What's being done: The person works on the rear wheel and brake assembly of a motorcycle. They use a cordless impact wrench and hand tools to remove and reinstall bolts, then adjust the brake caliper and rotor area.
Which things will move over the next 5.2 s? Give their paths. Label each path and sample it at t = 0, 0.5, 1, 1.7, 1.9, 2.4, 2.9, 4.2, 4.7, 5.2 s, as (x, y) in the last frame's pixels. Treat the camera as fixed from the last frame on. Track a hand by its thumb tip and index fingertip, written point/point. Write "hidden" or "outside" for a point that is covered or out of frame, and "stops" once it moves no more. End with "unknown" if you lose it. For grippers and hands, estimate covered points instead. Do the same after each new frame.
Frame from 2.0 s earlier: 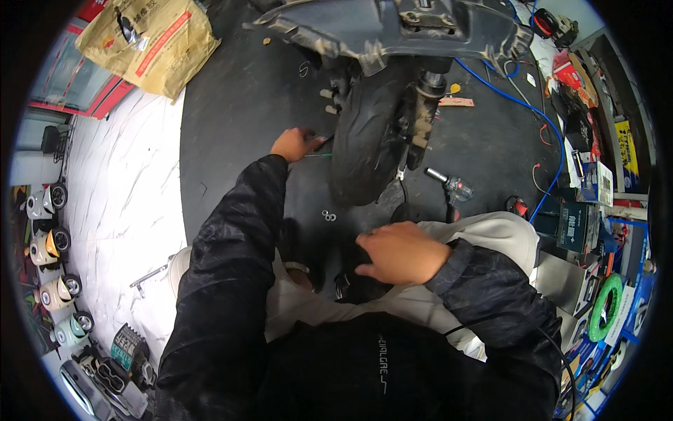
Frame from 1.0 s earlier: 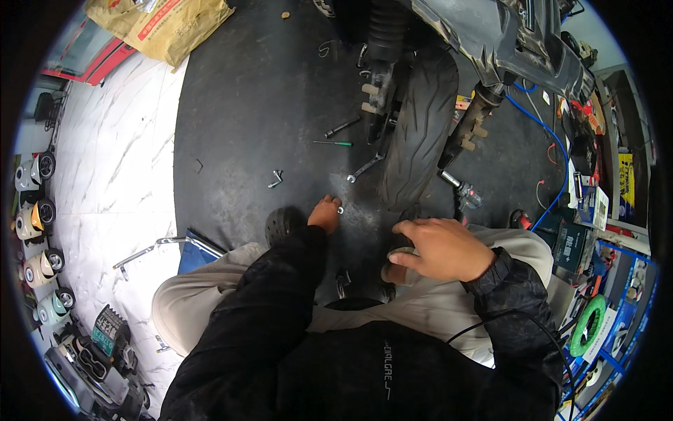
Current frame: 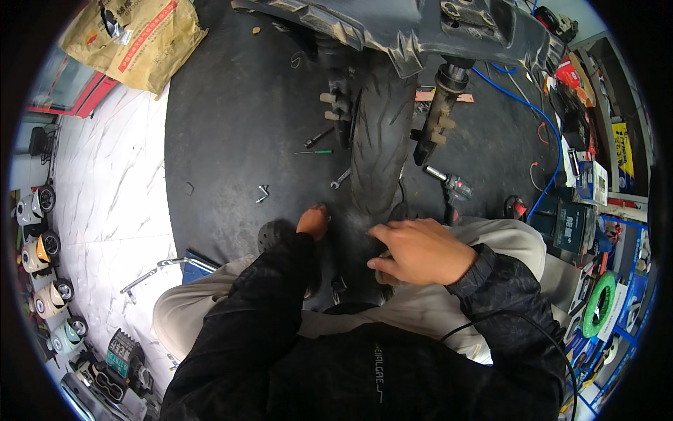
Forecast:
silver washer: hidden hidden hidden hidden hidden (297, 283) (319, 278) (326, 277) (318, 280) hidden
metal spacer sleeve: hidden hidden (353, 201) (318, 240) (317, 238) (308, 238) (337, 231) hidden hidden hidden
left hand: (325, 218)/(323, 214) (327, 220)/(327, 215) (347, 212)/(350, 208) (293, 226)/(330, 219) (293, 222)/(334, 222) (289, 203)/(334, 210) (300, 215)/(336, 213) (322, 253)/(327, 223) (323, 230)/(319, 201) (315, 232)/(317, 211)
right hand: (378, 266)/(382, 236) (378, 263)/(385, 237) (345, 228)/(345, 192) (321, 263)/(309, 225) (316, 261)/(310, 222) (325, 260)/(320, 219) (345, 238)/(339, 217) (441, 127)/(437, 133) (335, 253)/(328, 224) (452, 125)/(456, 118)

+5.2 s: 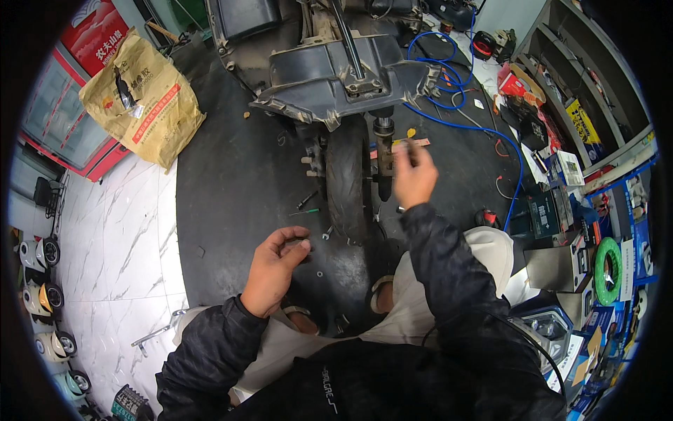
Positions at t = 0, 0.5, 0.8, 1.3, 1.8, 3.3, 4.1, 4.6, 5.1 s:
silver axle nut: (320, 274) (320, 274) (320, 274) (320, 274) (320, 274) (394, 178) hidden hidden hidden
left hand: (306, 243)/(306, 232) (318, 253)/(319, 244) (321, 253)/(323, 245) (322, 251)/(325, 245) (243, 216)/(255, 208) (276, 220)/(284, 218) (284, 239)/(290, 235) (286, 241)/(291, 237) (288, 242)/(293, 238)
right hand: (395, 160)/(399, 155) (392, 174)/(388, 178) (398, 173)/(394, 176) (395, 175)/(394, 176) (345, 272)/(350, 264) (391, 177)/(390, 174) (401, 161)/(400, 179) (406, 163)/(396, 178) (399, 166)/(398, 179)

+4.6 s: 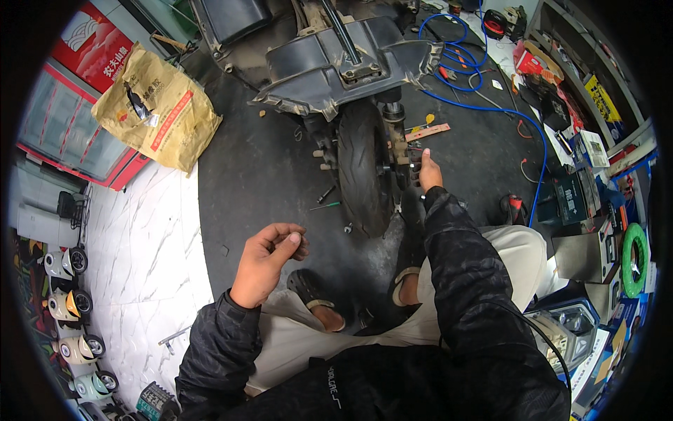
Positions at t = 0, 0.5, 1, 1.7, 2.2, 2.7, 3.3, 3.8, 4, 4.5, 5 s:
left hand: (296, 237)/(303, 233) (299, 238)/(306, 234) (302, 236)/(309, 233) (306, 237)/(311, 233) (310, 241)/(315, 235) (313, 242)/(318, 235) (320, 243)/(323, 236) (322, 250)/(323, 241) (330, 248)/(331, 238) (308, 236)/(307, 220) (256, 233)/(254, 219)
right hand: (425, 149)/(416, 167) (418, 154)/(419, 167) (410, 156)/(413, 164) (411, 156)/(412, 165) (411, 159)/(414, 172) (414, 161)/(415, 173) (413, 163)/(414, 173) (410, 163)/(415, 170) (414, 160)/(415, 171) (424, 164)/(417, 182) (389, 230)/(401, 218)

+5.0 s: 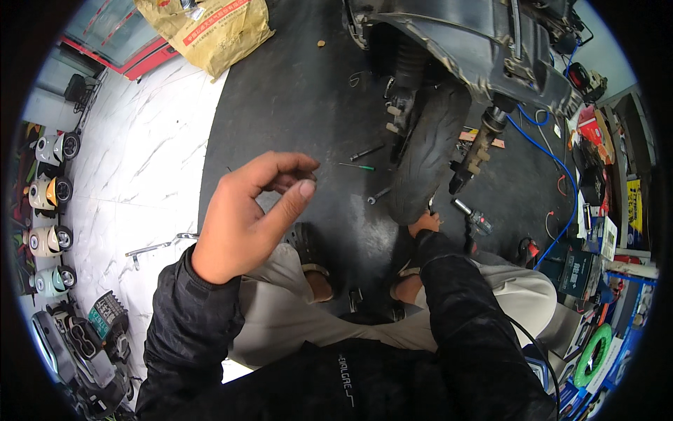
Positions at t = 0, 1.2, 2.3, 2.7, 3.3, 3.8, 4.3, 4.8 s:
cordless impact wrench: (480, 222) (480, 222) (480, 222) (466, 219) (498, 223) (528, 226) (475, 241) (474, 245)
chrome deep socket: (462, 206) (462, 206) (462, 206) (447, 201) (484, 203) (518, 206) (474, 220) (474, 221)
needle-nose pliers: (431, 209) (362, 248) (381, 149) (344, 191) (286, 185) (326, 191) hidden hidden
left hand: (310, 190)/(310, 168) (344, 147)/(336, 148) (357, 145)/(355, 148) (320, 183)/(327, 187) (274, 188)/(279, 188) (312, 200)/(306, 196) (340, 221)/(339, 212) (371, 219)/(371, 210)
right hand: (407, 215)/(422, 209) (360, 254)/(362, 254) (502, 217)/(506, 229) (450, 231)/(457, 236) (464, 240)/(473, 240) (479, 250)/(488, 249) (469, 267)/(476, 267) (468, 277)/(474, 278)

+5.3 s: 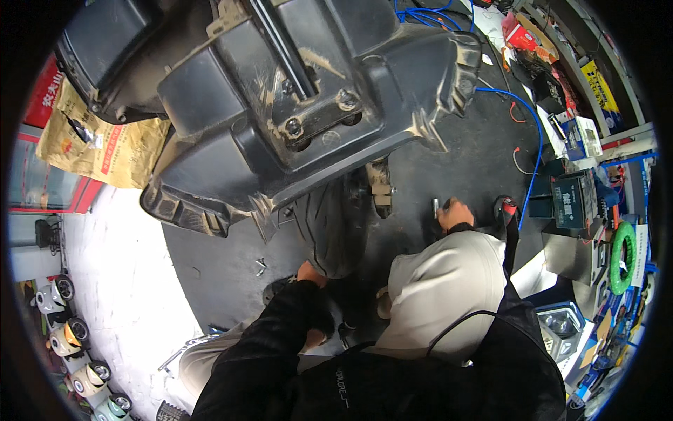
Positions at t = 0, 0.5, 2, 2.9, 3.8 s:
cordless impact wrench: hidden hidden hidden (437, 208) (448, 194)
chrome deep socket: (435, 207) (429, 203) (397, 183) (394, 179) (394, 186)
open-end wrench: (282, 259) (251, 274) (196, 302) (210, 308) (244, 253)
left hand: (325, 271)/(323, 260) (249, 286)/(241, 283) (168, 298)/(185, 295) (185, 292)/(201, 286) (259, 249)/(252, 241)
right hand: (437, 213)/(449, 211) (428, 213)/(434, 209) (413, 177)/(407, 176) (423, 221)/(426, 219) (430, 213)/(435, 212)

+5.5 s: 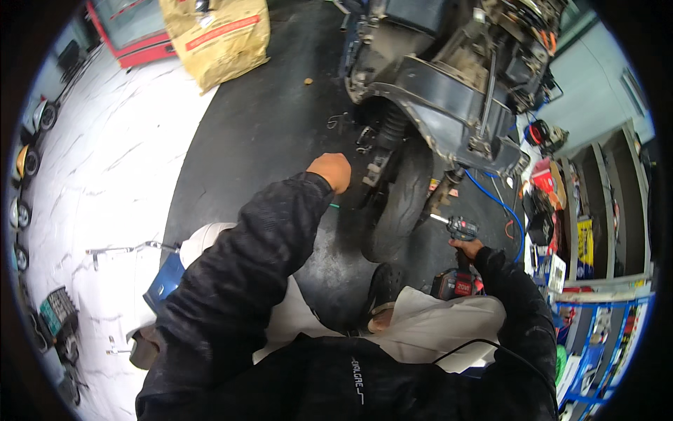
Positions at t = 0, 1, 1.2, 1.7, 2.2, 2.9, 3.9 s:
chrome deep socket: (439, 219) (450, 222) (454, 223) hidden hidden hidden hidden
open-end wrench: hidden (337, 209) (338, 197) (341, 166) (362, 159) (368, 166) hidden
left hand: (337, 182)/(333, 179) (337, 193)/(343, 193) (342, 191)/(343, 194) (349, 163)/(349, 161) (365, 163)/(366, 161) (370, 162)/(371, 175) (379, 152)/(383, 154)
right hand: (449, 242)/(454, 245) (456, 245)/(461, 246) (458, 244)/(462, 248) (459, 244)/(463, 248) (459, 244)/(465, 254) stops

